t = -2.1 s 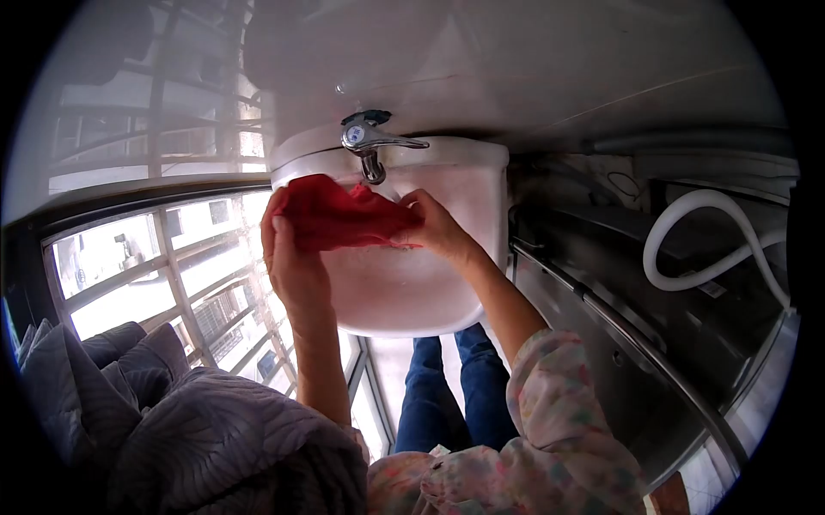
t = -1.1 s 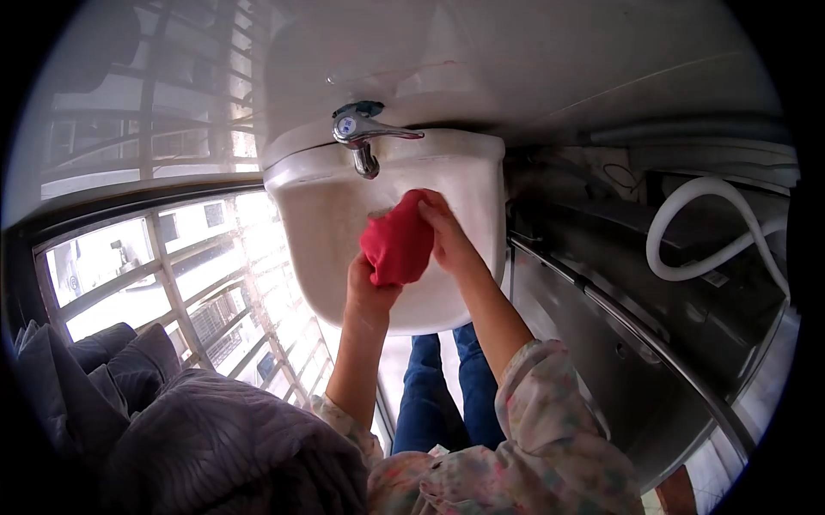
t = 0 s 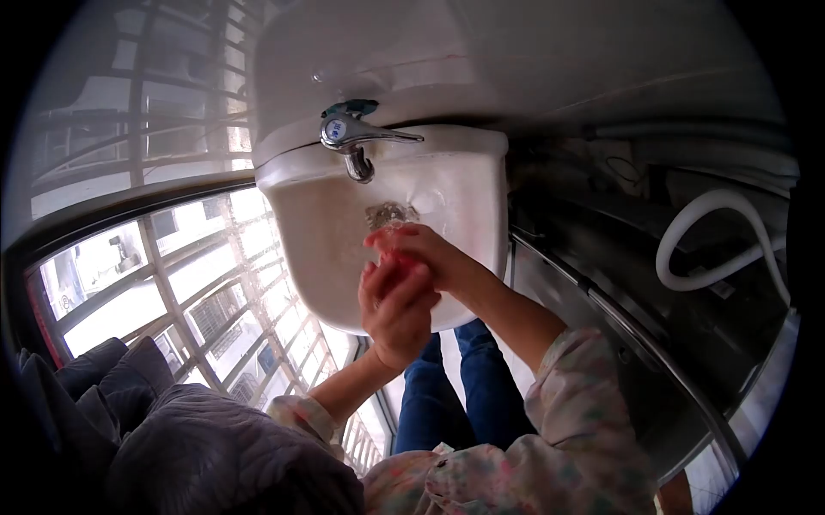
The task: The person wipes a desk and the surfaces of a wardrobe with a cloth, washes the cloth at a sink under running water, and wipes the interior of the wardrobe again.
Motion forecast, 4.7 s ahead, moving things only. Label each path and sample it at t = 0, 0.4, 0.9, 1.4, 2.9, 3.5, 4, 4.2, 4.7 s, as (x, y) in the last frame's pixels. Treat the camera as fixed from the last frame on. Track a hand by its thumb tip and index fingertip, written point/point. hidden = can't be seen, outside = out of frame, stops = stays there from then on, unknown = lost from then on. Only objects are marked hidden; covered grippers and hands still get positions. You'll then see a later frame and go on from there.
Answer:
red cloth: (398, 260) (393, 292) (391, 193) (391, 219) (393, 318) (412, 338) (440, 297) (447, 286) (455, 353)
left hand: (421, 297)/(433, 292) (433, 318)/(445, 318) (354, 201)/(363, 203) (393, 215)/(386, 198) (366, 294)/(379, 288) (458, 362)/(472, 372) (482, 333)/(489, 318) (469, 313)/(466, 306) (473, 403)/(486, 404)
right hand: (382, 244)/(372, 241) (379, 289)/(378, 284) (396, 197)/(399, 189) (405, 172)/(416, 137) (403, 331)/(415, 308) (380, 335)/(368, 327) (404, 302)/(403, 303) (407, 300)/(405, 301) (449, 313)/(436, 304)

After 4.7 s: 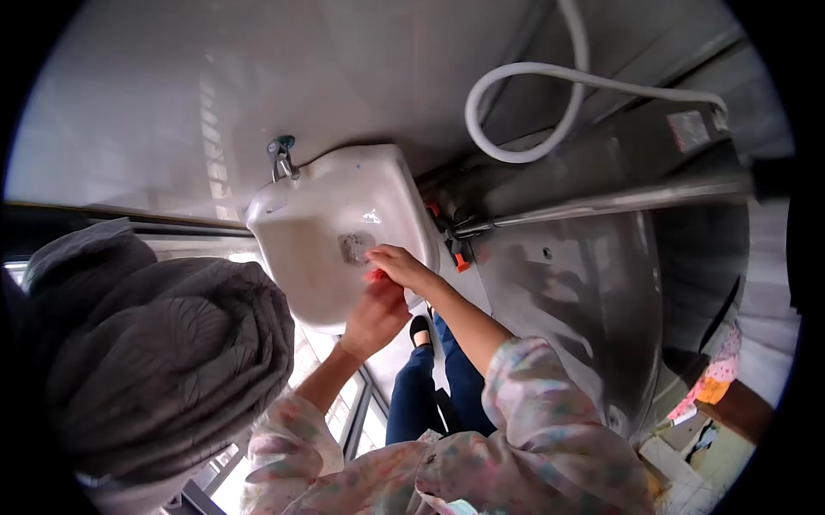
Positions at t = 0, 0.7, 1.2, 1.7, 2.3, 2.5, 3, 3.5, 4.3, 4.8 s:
red cloth: (376, 276) (549, 474) (644, 503) (644, 505) outside outside (673, 504) (696, 478) (739, 423) (765, 382)
left hand: (401, 311)/(405, 302) (547, 455)/(550, 440) (618, 509)/(629, 500) (651, 495)/(650, 495) outside outside (683, 492)/(682, 492) (703, 473)/(702, 473) (744, 425)/(743, 423) unknown
right hand: (368, 253)/(364, 256) (575, 470)/(577, 451) (638, 514)/(653, 505) (653, 512)/(651, 507) outside outside (664, 514)/(664, 514) (685, 490)/(683, 491) (735, 424)/(734, 419) (764, 385)/(763, 376)

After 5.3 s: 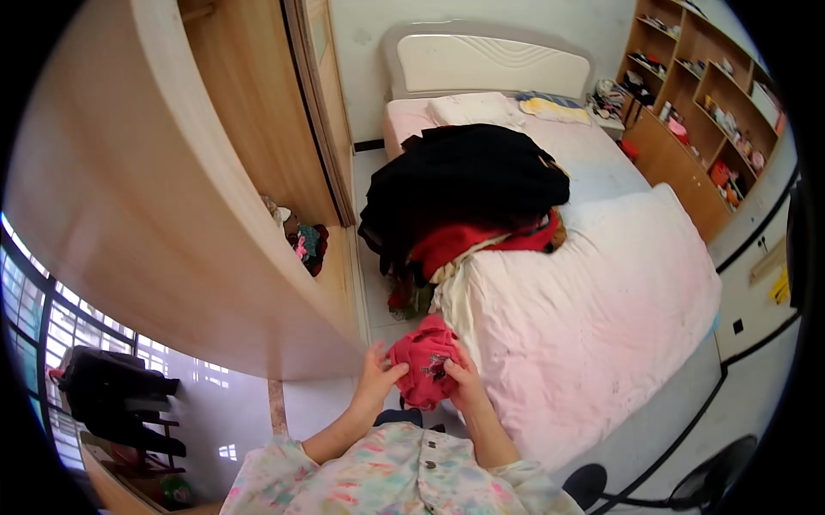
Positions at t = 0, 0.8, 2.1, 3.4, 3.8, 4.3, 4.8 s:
red cloth: (423, 363) (200, 253) (79, 155) (240, 312) (154, 266) (64, 135) (139, 278)
left hand: (405, 360)/(395, 342) (280, 258)/(232, 285) (289, 265)/(258, 303) (283, 224)/(270, 253) (179, 221)/(160, 235) (123, 245)/(115, 256) (147, 291)/(138, 301)
right hand: (445, 361)/(444, 336) (253, 255)/(228, 269) (92, 181)/(69, 180) (232, 310)/(218, 326) (169, 263)/(158, 272) (56, 166)/(49, 156) (153, 282)/(146, 292)

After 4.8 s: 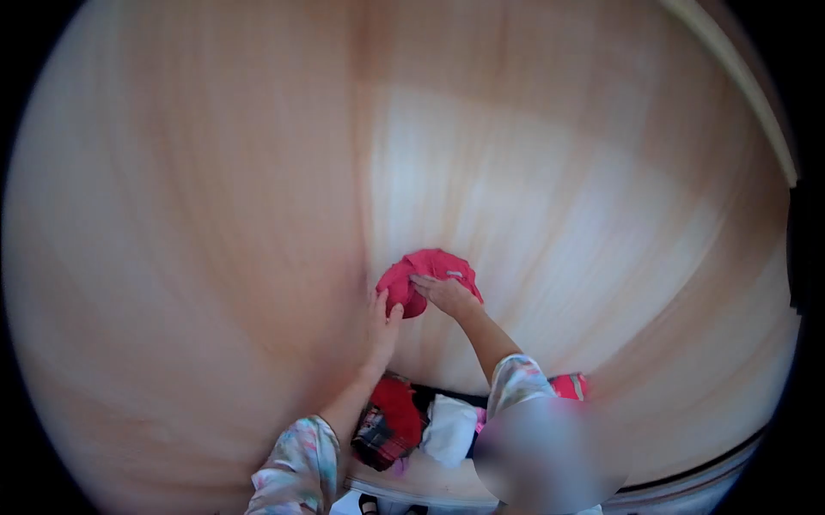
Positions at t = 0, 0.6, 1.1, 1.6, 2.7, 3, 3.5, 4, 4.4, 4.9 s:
red cloth: (427, 276) (625, 283) (487, 297) (630, 333) (497, 488) (406, 498) (475, 496) (385, 497) (408, 493) (382, 495)
left hand: (397, 300)/(385, 282) (593, 282)/(615, 267) (441, 320)/(470, 304) (621, 293)/(637, 287) (480, 490)/(489, 488) (381, 499)/(385, 497) (458, 504)/(463, 500) (360, 490)/(360, 483) (386, 500)/(391, 490) (356, 488)/(356, 484)
right hand: (428, 299)/(414, 286) (589, 277)/(596, 266) (478, 323)/(474, 314) (616, 298)/(626, 286) (483, 497)/(489, 491) (393, 503)/(393, 500) (463, 505)/(469, 503) (366, 497)/(367, 492) (404, 502)/(404, 494) (362, 493)/(360, 487)

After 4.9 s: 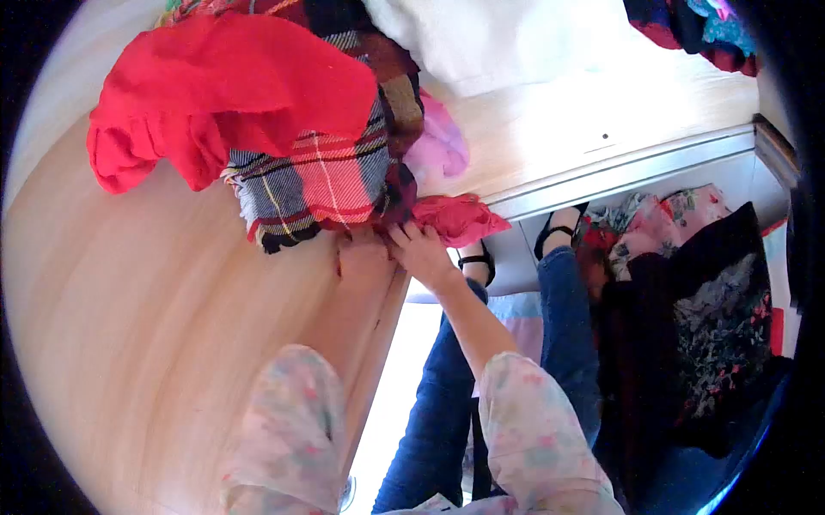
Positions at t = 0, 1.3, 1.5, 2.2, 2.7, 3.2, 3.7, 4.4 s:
red cloth: (449, 219) (587, 176) (489, 208) (478, 210) (459, 220) (686, 144) (675, 152) (712, 145)
left hand: (385, 253)/(380, 241) (524, 219)/(527, 186) (427, 245)/(419, 217) (439, 239)/(426, 218) (404, 238)/(390, 226) (660, 185)/(669, 158) (630, 187)/(644, 165) (669, 168)/(679, 154)
right hand: (403, 254)/(393, 241) (566, 208)/(559, 180) (455, 240)/(445, 217) (475, 235)/(458, 215) (434, 243)/(417, 227) (692, 165)/(685, 143) (673, 168)/(679, 147) (709, 156)/(717, 136)

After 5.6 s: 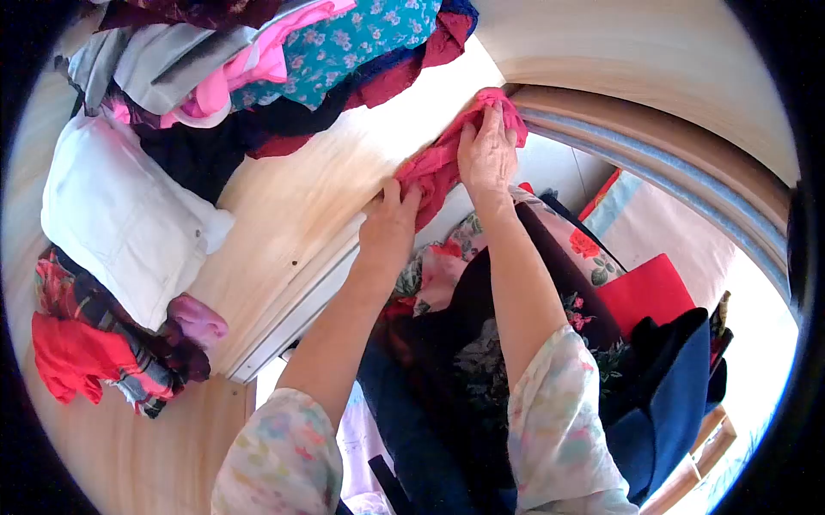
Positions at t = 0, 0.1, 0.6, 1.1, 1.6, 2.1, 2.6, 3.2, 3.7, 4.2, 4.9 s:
red cloth: (454, 154) (452, 155) (453, 154) (445, 164) (415, 191) (284, 365) hidden hidden hidden hidden hidden
left hand: (406, 214)/(416, 193) (404, 214)/(414, 192) (399, 215)/(411, 188) (396, 226)/(403, 202) (356, 260)/(364, 236) (279, 385)/(284, 348) unknown
right hand: (470, 123)/(488, 112) (469, 123)/(490, 105) (466, 128)/(489, 98) (456, 128)/(481, 106) (420, 172)/(436, 148) (286, 344)/(293, 341) unknown

